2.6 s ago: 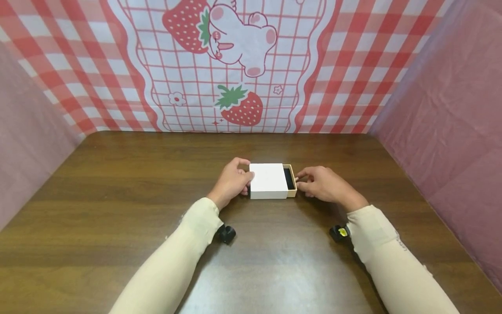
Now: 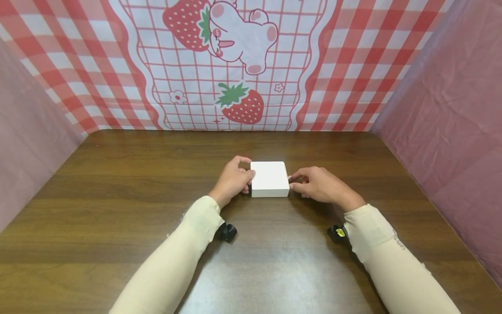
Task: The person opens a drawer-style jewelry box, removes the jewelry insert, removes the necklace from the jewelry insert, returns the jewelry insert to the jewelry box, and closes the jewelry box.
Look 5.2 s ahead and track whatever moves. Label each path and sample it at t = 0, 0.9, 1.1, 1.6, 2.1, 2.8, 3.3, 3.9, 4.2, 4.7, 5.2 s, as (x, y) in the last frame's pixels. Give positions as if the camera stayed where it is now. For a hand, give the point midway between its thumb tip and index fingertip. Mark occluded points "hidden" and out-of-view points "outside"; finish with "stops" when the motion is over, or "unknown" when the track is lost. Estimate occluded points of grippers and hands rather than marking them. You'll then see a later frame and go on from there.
left hand: (258, 168) (258, 168) (258, 168) (258, 167) (259, 168) (259, 168) (257, 166) (248, 160) (246, 158) (250, 161) (254, 166)

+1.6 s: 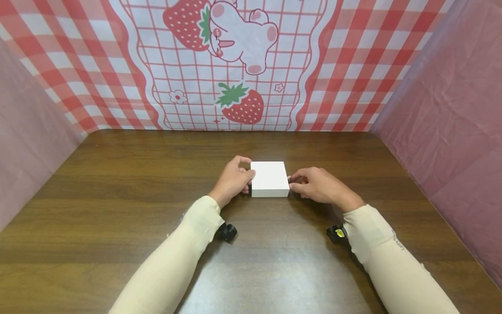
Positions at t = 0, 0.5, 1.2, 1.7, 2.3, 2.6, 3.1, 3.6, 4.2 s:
left hand: (258, 167) (259, 168) (259, 168) (257, 166) (248, 160) (246, 158) (250, 161) (254, 166) (252, 169)

